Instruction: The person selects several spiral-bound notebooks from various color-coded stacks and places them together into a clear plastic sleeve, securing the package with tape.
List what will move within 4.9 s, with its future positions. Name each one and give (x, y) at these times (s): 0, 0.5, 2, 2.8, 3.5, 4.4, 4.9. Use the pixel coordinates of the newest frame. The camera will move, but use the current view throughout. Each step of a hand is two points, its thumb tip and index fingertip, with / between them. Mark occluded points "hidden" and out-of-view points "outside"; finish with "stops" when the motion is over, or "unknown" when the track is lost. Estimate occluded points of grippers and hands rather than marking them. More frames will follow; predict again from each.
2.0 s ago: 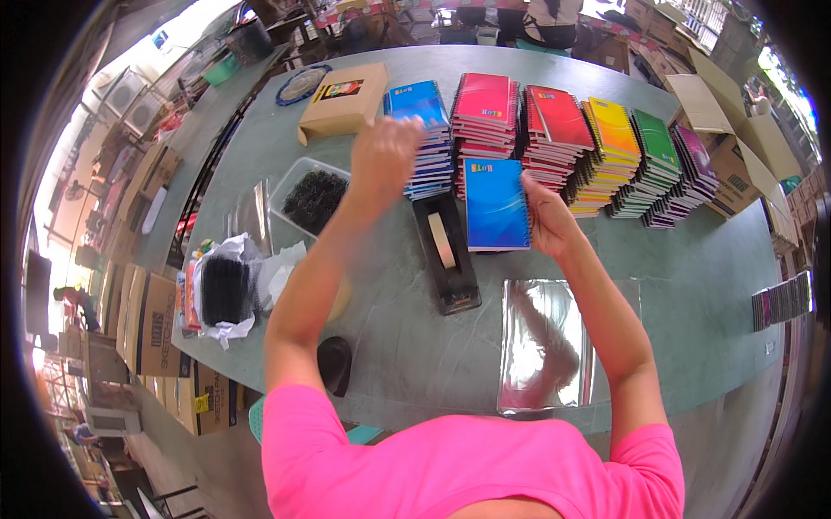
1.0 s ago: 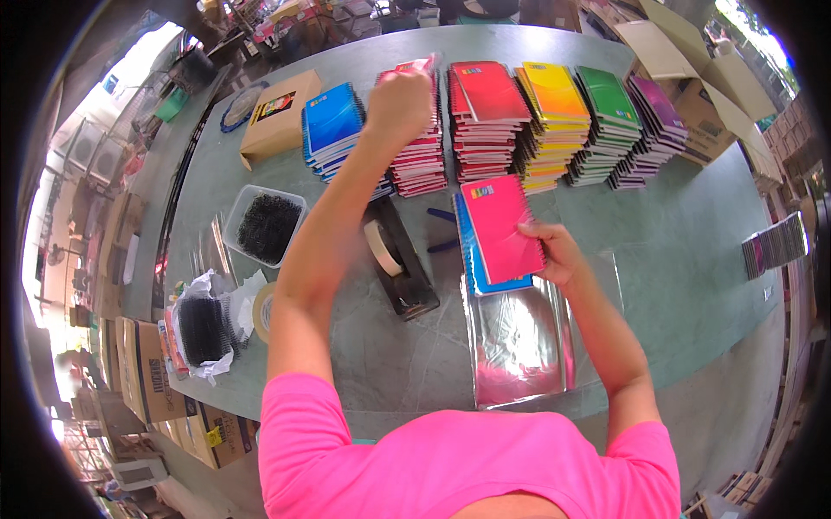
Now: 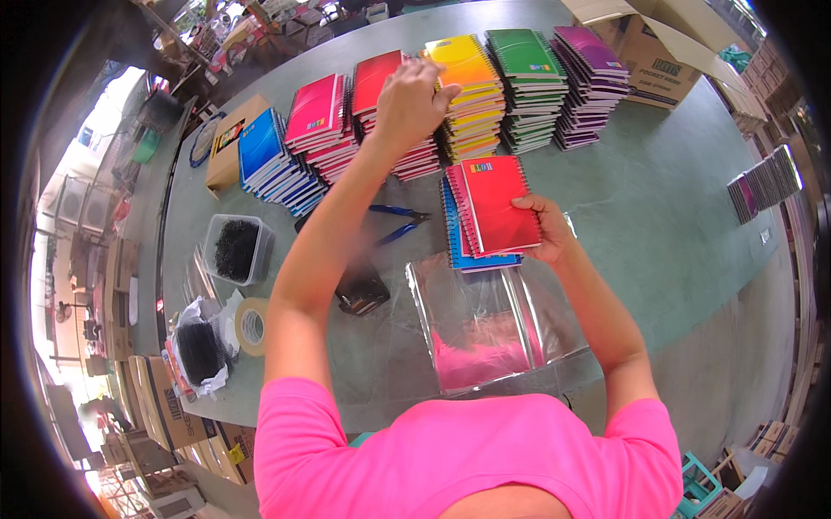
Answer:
bundle of spiral notebooks: (495, 208) (531, 207) (607, 223) (621, 235) (573, 293) (522, 306) (519, 313)
left hand: (456, 88)/(443, 83) (490, 143)/(505, 129) (573, 161)/(595, 153) (617, 106)/(621, 95) (552, 312)/(560, 279) (530, 326)/(490, 290) (511, 330)/(505, 306)
right hand: (516, 199)/(495, 201) (554, 190)/(530, 195) (617, 190)/(588, 193) (634, 219)/(603, 213) (573, 255)/(545, 255) (525, 347)/(534, 271) (508, 341)/(525, 284)

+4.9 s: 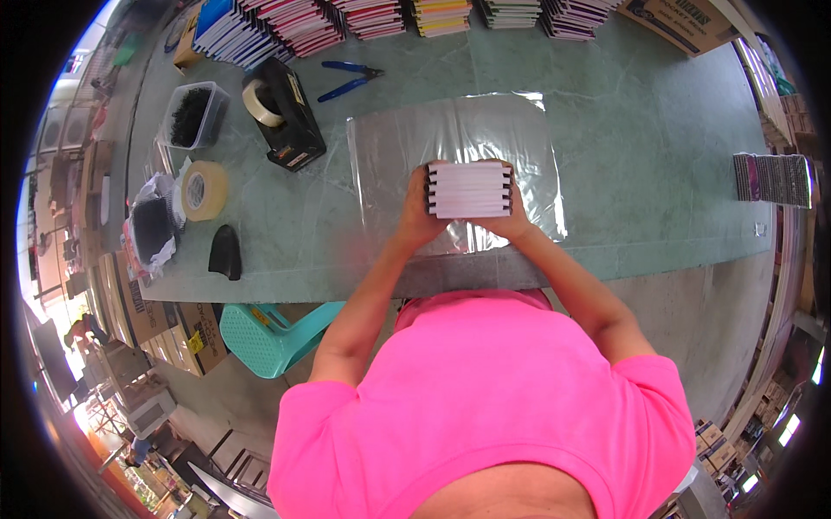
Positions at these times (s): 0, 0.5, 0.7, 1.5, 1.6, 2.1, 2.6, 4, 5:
bundle of spiral notebooks: (469, 189) (461, 162) (459, 162) (461, 157) (460, 157) (455, 160) stops
left hand: (458, 209)/(453, 178) (471, 206)/(447, 168) (472, 203)/(444, 170) (440, 163)/(425, 157) (433, 158)/(428, 158) (526, 219)/(508, 210) (525, 221)/(518, 220) (461, 159)/(470, 137) (392, 143)/(395, 128)
right hand: (452, 219)/(479, 159) (466, 150)/(482, 163) (462, 160)/(486, 166) (457, 148)/(493, 178) (457, 148)/(494, 177) (495, 125)/(512, 163) (535, 196)/(541, 221) (475, 191)/(472, 180) (462, 214)/(454, 159)

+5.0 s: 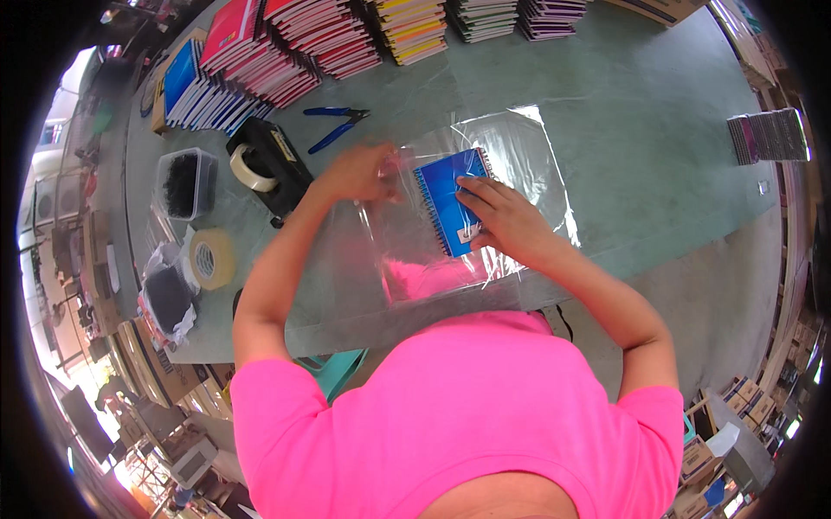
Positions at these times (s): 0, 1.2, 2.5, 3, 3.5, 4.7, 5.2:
bundle of spiral notebooks: (457, 201) (452, 193) (467, 190) (462, 199) (460, 196) (461, 192) (475, 194)
clear plastic wrapping sheet: (448, 197) (452, 194) (471, 185) (462, 193) (458, 188) (460, 190) (470, 185)
left hand: (389, 183)/(389, 166) (472, 217)/(456, 215) (281, 205)/(293, 210) (469, 181)/(455, 178) (458, 202)/(421, 181) (440, 271)/(462, 253) (450, 194)/(455, 185)
right hand: (474, 247)/(456, 195) (476, 227)/(429, 159) (482, 196)/(478, 180) (473, 202)/(459, 141) (481, 192)/(488, 143) (495, 217)/(478, 204) (481, 222)/(475, 212)

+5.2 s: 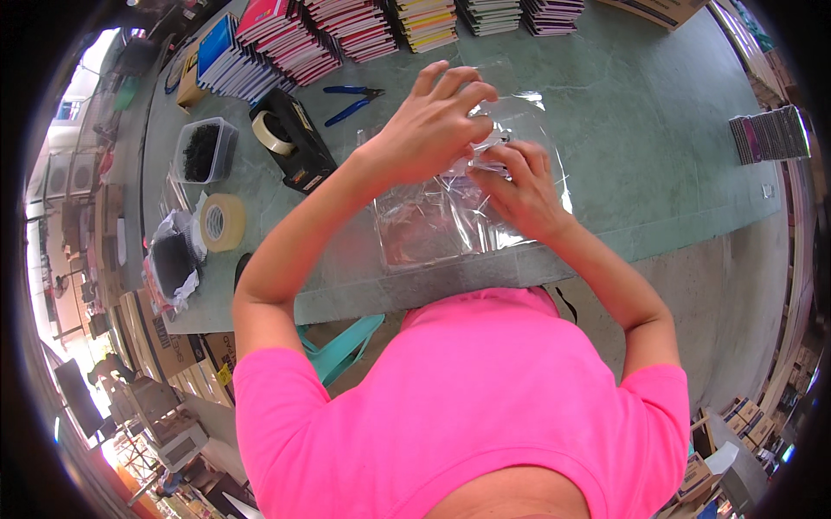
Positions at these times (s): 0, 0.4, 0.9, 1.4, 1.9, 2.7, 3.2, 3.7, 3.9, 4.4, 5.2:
bundle of spiral notebooks: (478, 156) (466, 151) (469, 165) (476, 163) (478, 161) (466, 163) (473, 161) (466, 160) (460, 155) (466, 159) (466, 165)
left hand: (455, 154)/(459, 143) (470, 168)/(445, 123) (459, 190)/(461, 164) (414, 169)/(410, 152) (303, 169)/(313, 179) (466, 178)/(450, 203) (551, 244)/(550, 228) (473, 150)/(442, 118) (420, 125)/(445, 132) (492, 231)/(477, 183) (433, 146)/(445, 102)
right hand: (483, 183)/(478, 173) (481, 176)/(483, 159) (505, 175)/(484, 160) (489, 184)/(474, 168) (490, 176)/(478, 159) (475, 188)/(465, 138) (483, 170)/(451, 107) (467, 168)/(465, 132) (467, 130)/(447, 140) (504, 195)/(512, 161) (488, 189)/(493, 153)

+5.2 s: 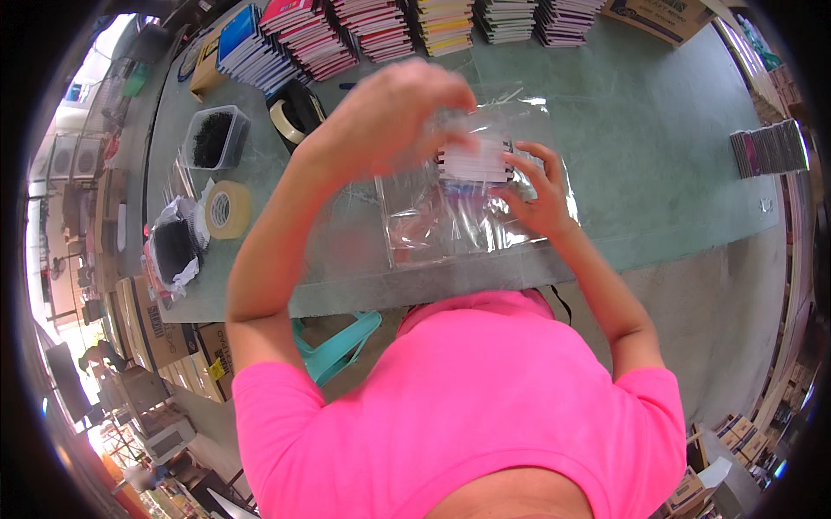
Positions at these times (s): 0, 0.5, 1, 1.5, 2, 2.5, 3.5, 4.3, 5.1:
bundle of spiral notebooks: (475, 165) (469, 157) (478, 153) (474, 147) (472, 120) (473, 137) (382, 208) (473, 212) (421, 194)
clear plastic wrapping sheet: (475, 162) (469, 151) (482, 144) (474, 147) (472, 120) (473, 135) (382, 208) (473, 212) (421, 194)
left hand: (447, 142)/(460, 100) (444, 159)/(447, 154) (447, 135)/(457, 117) (436, 183)/(446, 164) (468, 166)/(457, 125) (462, 165)/(460, 152) (295, 143)/(297, 153) (469, 180)/(469, 193) (304, 153)/(310, 167)
right hand: (496, 189)/(503, 154) (494, 191)/(476, 170) (495, 193)/(477, 176) (494, 191)/(481, 172) (480, 159)/(485, 141) (484, 157)/(477, 148) (486, 183)/(463, 161) (479, 183)/(460, 142) (470, 142)/(468, 135)

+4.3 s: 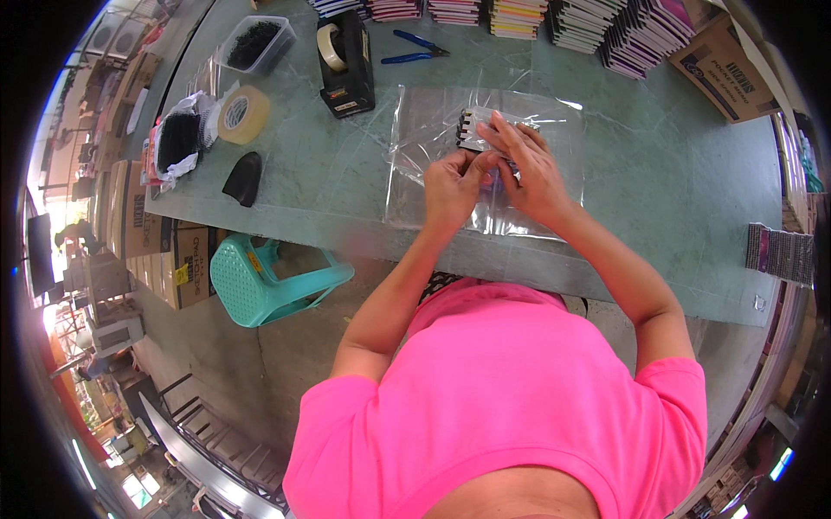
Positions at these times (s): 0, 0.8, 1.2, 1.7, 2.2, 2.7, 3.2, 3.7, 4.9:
bundle of spiral notebooks: (491, 140) (493, 129) (492, 128) (523, 152) (695, 254) (772, 250) (766, 248) stops
clear plastic wrapping sheet: (491, 140) (493, 129) (492, 128) (523, 152) (695, 254) (772, 250) (766, 248) stops
left hand: (490, 155)/(484, 168) (340, 80)/(341, 96) (469, 107)/(450, 108) (493, 186)/(504, 129) (621, 333)/(648, 321) (615, 312)/(627, 302) (630, 312)/(638, 301) (453, 114)/(446, 92) (467, 169)/(468, 135)
right hand: (499, 161)/(494, 114) (503, 121)/(503, 115) (519, 108)/(508, 123) (532, 133)/(522, 139) (646, 254)/(680, 239) (749, 257)/(766, 247) (745, 233)/(766, 226) (515, 114)/(523, 84) (511, 126)/(516, 96)

